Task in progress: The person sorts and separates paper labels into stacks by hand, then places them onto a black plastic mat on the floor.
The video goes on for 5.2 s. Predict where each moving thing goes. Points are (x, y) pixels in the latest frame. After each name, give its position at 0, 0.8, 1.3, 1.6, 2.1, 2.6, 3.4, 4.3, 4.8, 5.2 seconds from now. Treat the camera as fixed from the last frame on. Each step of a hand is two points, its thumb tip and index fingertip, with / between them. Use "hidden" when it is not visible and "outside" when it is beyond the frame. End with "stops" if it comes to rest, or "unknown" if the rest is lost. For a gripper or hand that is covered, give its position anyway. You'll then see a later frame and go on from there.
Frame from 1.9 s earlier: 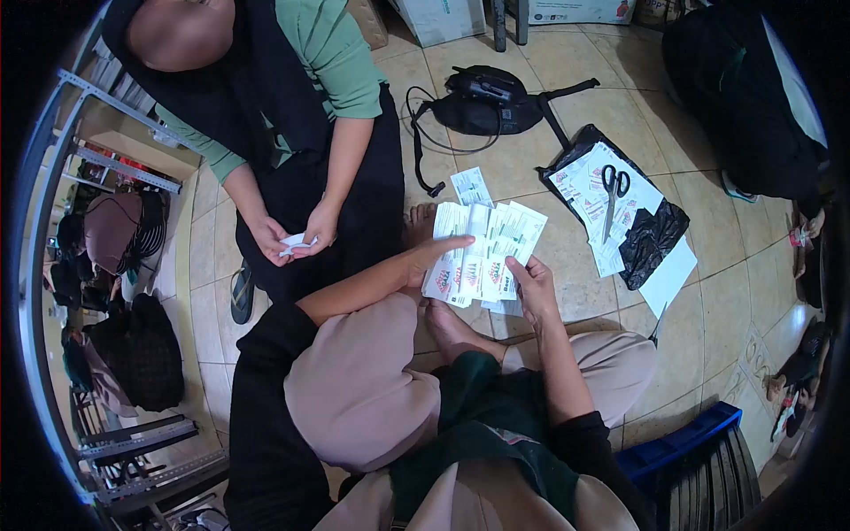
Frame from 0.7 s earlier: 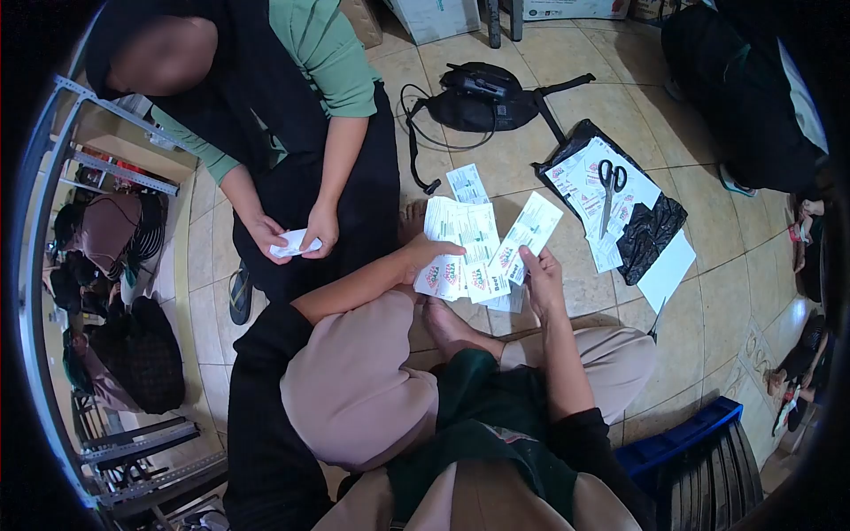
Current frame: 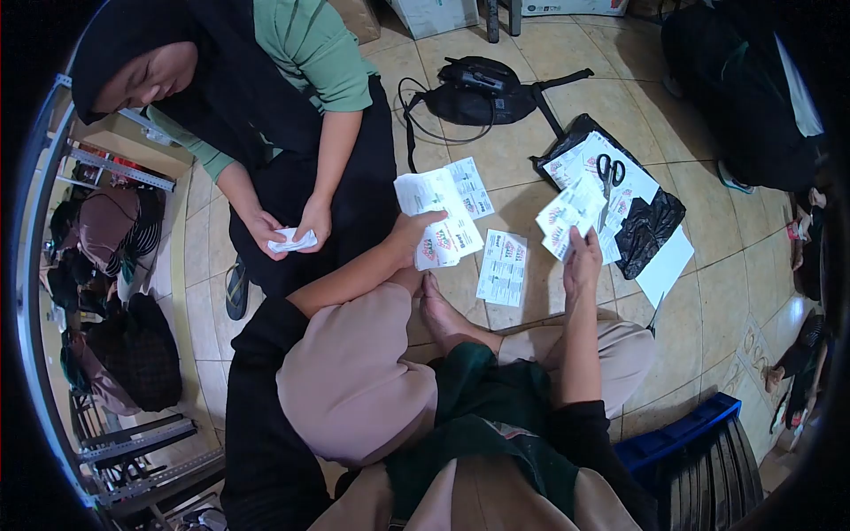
stack of white printed labels: (438, 218) (449, 236) (455, 237) (453, 239) (447, 238) (455, 242) (450, 235) (425, 231) stops
left hand: (448, 217)/(446, 208) (460, 239)/(463, 224) (461, 234)/(465, 230) (460, 240)/(462, 230) (462, 237)/(464, 230) (464, 243)/(468, 237) (459, 241)/(460, 230) (430, 205)/(443, 210) stops
right hand: (572, 230)/(578, 218) (489, 250)/(493, 240) (514, 241)/(511, 233) (538, 236)/(535, 225) (505, 246)/(500, 239) (498, 248)/(495, 239) (534, 237)/(531, 228) (522, 256)/(519, 249) (473, 212)/(494, 193) (470, 215)/(491, 189)

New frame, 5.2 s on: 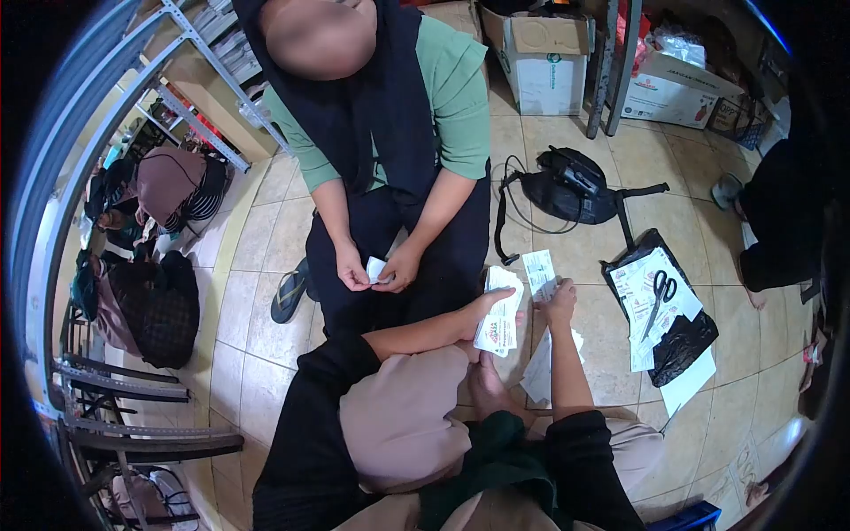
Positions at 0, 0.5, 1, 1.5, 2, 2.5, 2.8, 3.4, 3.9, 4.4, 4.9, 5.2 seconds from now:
stack of white printed labels: (499, 312) (501, 311) (507, 309) (532, 325) (531, 318) (526, 317) (527, 320) (526, 320) (517, 323) (526, 320) (515, 309) (512, 308)
single white printed label: (541, 276) (553, 282) (560, 380) (530, 387) stops
left hand: (512, 289)/(520, 299) (512, 287)/(522, 301) (512, 284)/(527, 292) (543, 327)/(548, 321) (535, 321)/(539, 315) (533, 315)/(536, 310) (533, 319)/(541, 321) (535, 326)/(540, 313) (531, 329)/(534, 310) (536, 319)/(539, 320) (525, 303)/(531, 307) (520, 294)/(529, 301)
right hand: (537, 302)/(562, 283) (552, 304)/(567, 288) (568, 354)/(569, 342) (535, 339)/(553, 319) (566, 330)/(561, 327) (558, 334)/(559, 327) (556, 336)/(558, 327) (550, 338)/(552, 327) (544, 339)/(544, 329) (564, 336)/(566, 326) (607, 336)/(611, 325) (600, 337)/(602, 331)

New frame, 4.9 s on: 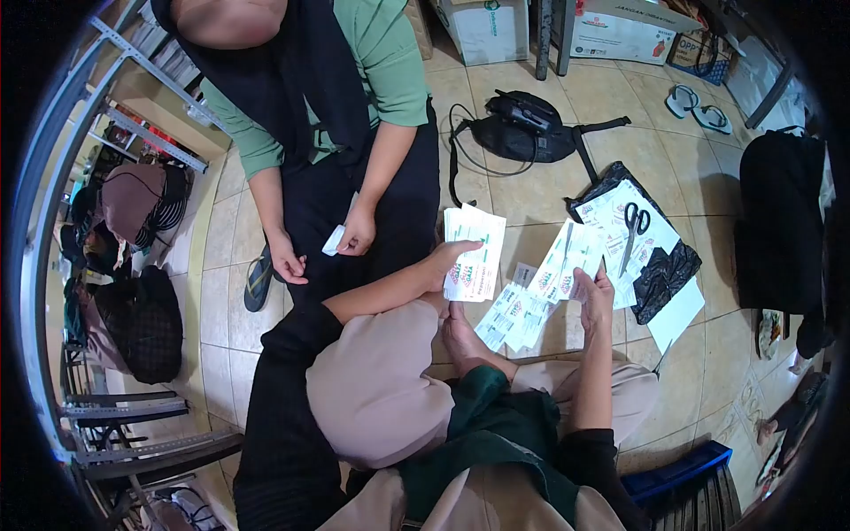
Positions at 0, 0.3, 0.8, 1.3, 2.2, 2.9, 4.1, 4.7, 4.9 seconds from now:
stack of white printed labels: (473, 254) (470, 252) (472, 252) (477, 254) (484, 265) (476, 261) (488, 267) (478, 264) (486, 265)
left hand: (482, 245)/(490, 249) (476, 236)/(488, 243) (468, 233)/(488, 237) (478, 241)/(490, 244) (492, 266)/(497, 254) (486, 250)/(499, 250) (492, 255)/(499, 257) stops
right hand: (577, 270)/(581, 259) (571, 273)/(572, 266) (532, 305)/(528, 296) (548, 269)/(542, 261) (517, 276)/(518, 264) (534, 308)/(527, 305) (516, 276)/(518, 266) stops

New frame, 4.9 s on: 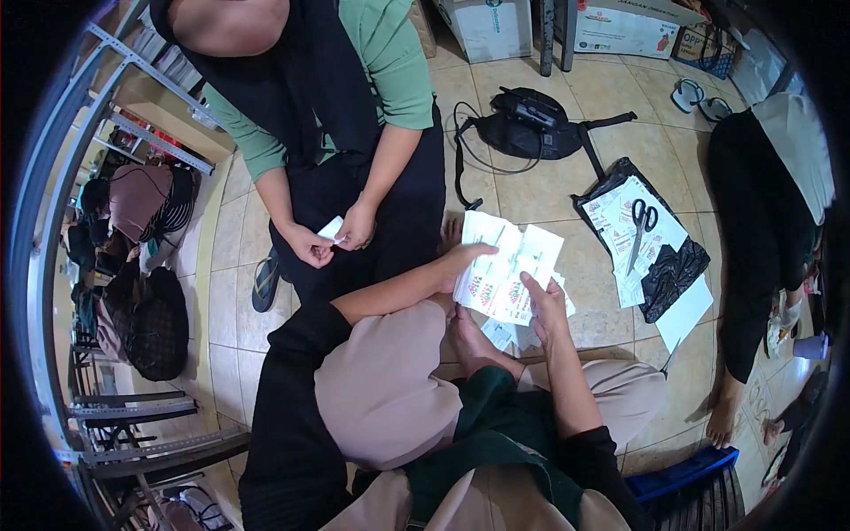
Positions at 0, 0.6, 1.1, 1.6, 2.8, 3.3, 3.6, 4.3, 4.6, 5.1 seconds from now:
stack of white printed labels: (491, 264) (489, 264) (488, 267) (485, 265) (489, 260) (491, 266) (470, 257) (470, 254) (478, 255) (493, 266)
left hand: (499, 256)/(506, 253) (500, 259)/(503, 253) (497, 253)/(506, 258) (501, 253)/(510, 255) (500, 257)/(501, 248) (501, 262)/(501, 255) (486, 247)/(491, 248) (475, 234)/(487, 235) (482, 240)/(500, 237) (502, 256)/(506, 250)
right hand: (523, 278)/(524, 269) (526, 277)/(525, 269) (531, 275)/(530, 267) (528, 275)/(529, 266) (542, 272)/(542, 263) (529, 277)/(525, 274) (561, 273)/(561, 276) (537, 291)/(533, 286) (593, 245)/(592, 237) (513, 280)/(514, 268)

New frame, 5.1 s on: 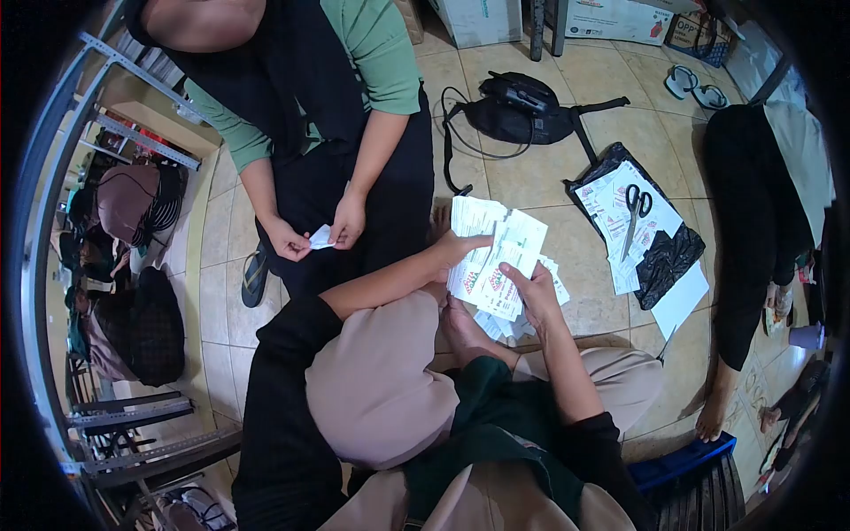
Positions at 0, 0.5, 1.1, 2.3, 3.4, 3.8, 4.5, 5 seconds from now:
right hand: (505, 268)/(506, 256) (553, 255)/(553, 244) (530, 260)/(525, 253) (529, 265)/(526, 251) (525, 264)/(525, 253) (534, 260)/(533, 251) (527, 262)/(531, 251) (528, 263)/(528, 253)

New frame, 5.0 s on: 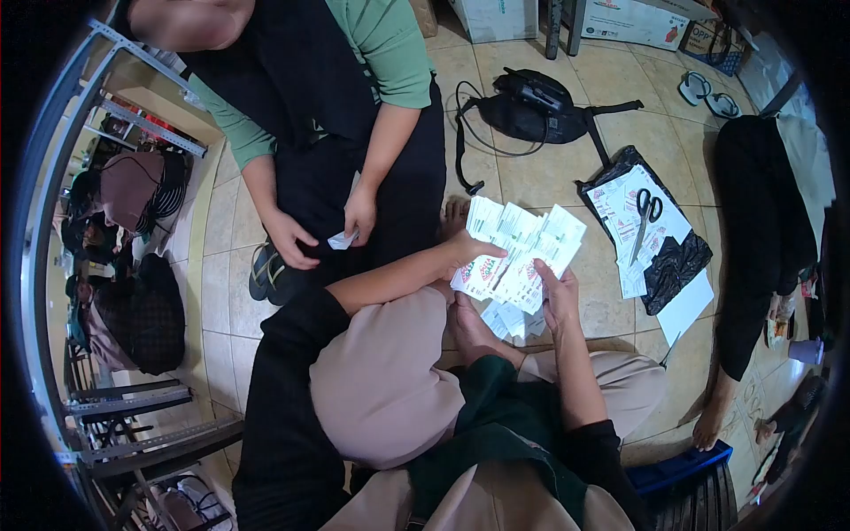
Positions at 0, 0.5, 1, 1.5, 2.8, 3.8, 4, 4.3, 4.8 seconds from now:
stack of white printed labels: (494, 252) (500, 251) (493, 247) (498, 253) (497, 251) (510, 260) (549, 218) (567, 226) (598, 236)
left hand: (508, 254)/(510, 244) (504, 242)/(511, 241) (501, 241)/(509, 238) (504, 239)/(513, 242) (503, 241)/(512, 239) (522, 241)/(522, 237) (501, 227)/(499, 215) (490, 224)/(490, 217) (496, 226)/(492, 218)
right hand: (539, 264)/(540, 254) (532, 269)/(531, 258) (550, 261)/(544, 253) (539, 265)/(536, 254) (548, 265)/(543, 253) (513, 264)/(510, 250) (557, 236)/(563, 221) (580, 236)/(579, 231) (590, 235)/(594, 225)

